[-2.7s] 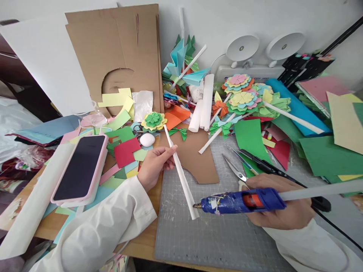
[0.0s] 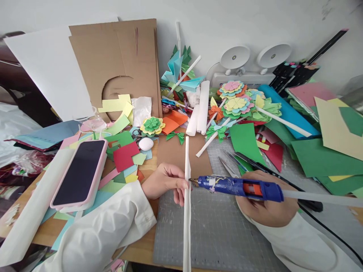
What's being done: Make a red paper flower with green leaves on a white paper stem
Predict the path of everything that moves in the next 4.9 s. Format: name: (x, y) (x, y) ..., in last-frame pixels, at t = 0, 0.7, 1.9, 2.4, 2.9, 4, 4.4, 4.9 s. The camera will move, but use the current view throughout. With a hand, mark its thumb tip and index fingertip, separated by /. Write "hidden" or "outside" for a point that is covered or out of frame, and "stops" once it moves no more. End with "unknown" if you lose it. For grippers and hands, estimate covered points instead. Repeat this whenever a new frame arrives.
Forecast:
white rolled paper stem: (187, 196) (187, 199) (178, 197) (179, 199) (183, 199) (187, 194) (186, 190) (183, 186)
blue hot glue gun: (243, 187) (245, 185) hidden hidden outside stops
left hand: (192, 185)/(189, 191) (193, 189)/(191, 196) (186, 177)/(180, 185) (182, 170)/(179, 178) (180, 169)/(182, 177) (183, 166)/(180, 175) (182, 164)/(179, 173) (179, 161)/(176, 171)

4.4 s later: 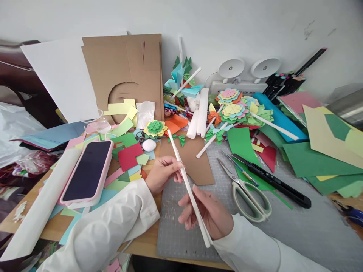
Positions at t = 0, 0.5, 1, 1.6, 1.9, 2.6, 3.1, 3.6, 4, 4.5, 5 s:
white rolled paper stem: (188, 186) (185, 183) (184, 179) (181, 175) (180, 174) (184, 182) (183, 182) (183, 187) (182, 182) (180, 186) (184, 195)
left hand: (184, 162)/(181, 171) (182, 160)/(179, 169) (179, 156)/(176, 165) (174, 152)/(174, 162) (173, 150)/(174, 159) (185, 178)/(187, 180) (183, 172)/(184, 174) (184, 173)/(187, 177) (181, 164)/(190, 165) (175, 159)/(177, 160) (173, 156)/(175, 143)
right hand: (195, 185)/(180, 204) (196, 184)/(176, 207) (196, 185)/(177, 217) (195, 192)/(176, 222) (195, 201)/(192, 225) (190, 203)/(179, 223) (190, 198)/(175, 208) (186, 197)/(172, 202) (184, 203)/(179, 209) (184, 202)/(176, 209) (182, 198)/(179, 203)

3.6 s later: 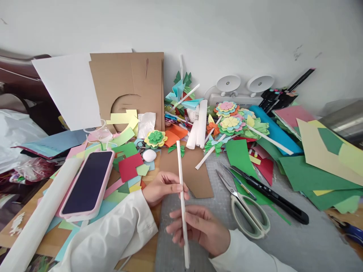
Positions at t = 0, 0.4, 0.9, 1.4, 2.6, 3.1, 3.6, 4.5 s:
white rolled paper stem: (183, 202) (182, 196) (180, 201) (184, 209) (187, 237) (177, 234) (188, 223) (188, 207)
pale green-handled scissors: (243, 205) (243, 205) (243, 205) (243, 205) (243, 205) (243, 205) (243, 205) (274, 192)
left hand: (184, 187)/(187, 191) (181, 178)/(190, 179) (176, 172)/(177, 174) (173, 170)/(175, 156) (201, 183)/(206, 171) (190, 179)/(191, 170) (209, 200)/(211, 173) (188, 221)/(191, 220)
right hand: (186, 213)/(172, 217) (184, 218)/(178, 224) (184, 217)/(175, 224) (182, 213)/(179, 217) (165, 235)/(158, 195) (147, 241)/(143, 199) (201, 226)/(193, 197) (285, 202)/(281, 193)

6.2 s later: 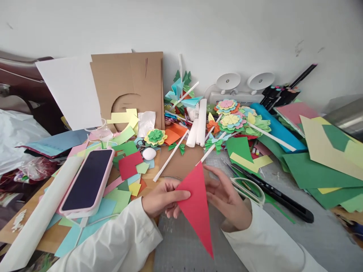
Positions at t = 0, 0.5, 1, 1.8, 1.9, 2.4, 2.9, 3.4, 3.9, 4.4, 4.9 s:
red paper triangle: (196, 200) (192, 195) (194, 195) (198, 191) (199, 192) (198, 194) stops
left hand: (190, 191)/(184, 205) (191, 188)/(182, 191) (191, 192)/(183, 191) (195, 211)/(199, 180) (195, 205)/(199, 181) (196, 196)/(196, 187) (198, 197)/(200, 195) (200, 204)/(202, 208) (202, 208)/(201, 216) (205, 209)/(199, 216) (205, 214)/(198, 216)
right hand: (208, 191)/(205, 169) (210, 190)/(212, 179) (210, 197)/(206, 192) (212, 196)/(206, 184) (213, 198)/(207, 191) (206, 208)/(209, 204) (203, 202)/(212, 205) (202, 199)/(212, 201) (203, 195)/(211, 198) (204, 196)/(211, 197) (204, 195)/(214, 198)

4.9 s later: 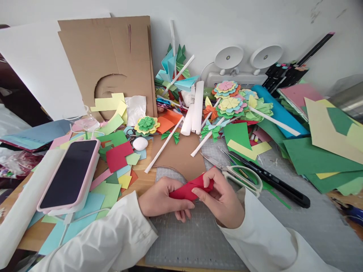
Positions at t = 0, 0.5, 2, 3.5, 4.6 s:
red paper triangle: (192, 188) (192, 188) (193, 193) (193, 180) (191, 187)
left hand: (198, 206)/(191, 208) (198, 206)/(193, 213) (198, 213)/(192, 223) (186, 180)/(180, 207) (187, 189)/(184, 201)
right hand: (197, 186)/(208, 190) (196, 189)/(210, 193) (194, 199)/(202, 221) (199, 186)/(206, 212) (197, 202)/(211, 162)

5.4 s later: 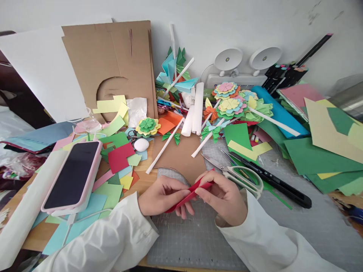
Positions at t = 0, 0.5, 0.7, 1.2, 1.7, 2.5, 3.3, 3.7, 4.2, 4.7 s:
red paper triangle: (191, 193) (194, 189) (194, 189) (196, 188) (202, 189) (202, 192) (206, 189) (208, 188) (206, 191) (197, 197)
left hand: (193, 192)/(198, 204) (197, 197)/(199, 207) (197, 196)/(198, 208) (196, 194)/(197, 209) (197, 198)/(198, 216) (194, 198)/(195, 217) (197, 200)/(196, 211) (196, 198)/(191, 215) (199, 205)/(196, 211) (194, 195)/(186, 209)
right hand: (198, 189)/(201, 193) (195, 188)/(200, 189) (195, 187)/(200, 189) (194, 186)/(200, 189) (196, 192)/(203, 200) (201, 185)/(204, 204) (195, 192)/(199, 207) (199, 188)/(208, 206) (196, 192)/(205, 209) (202, 184)/(207, 206)

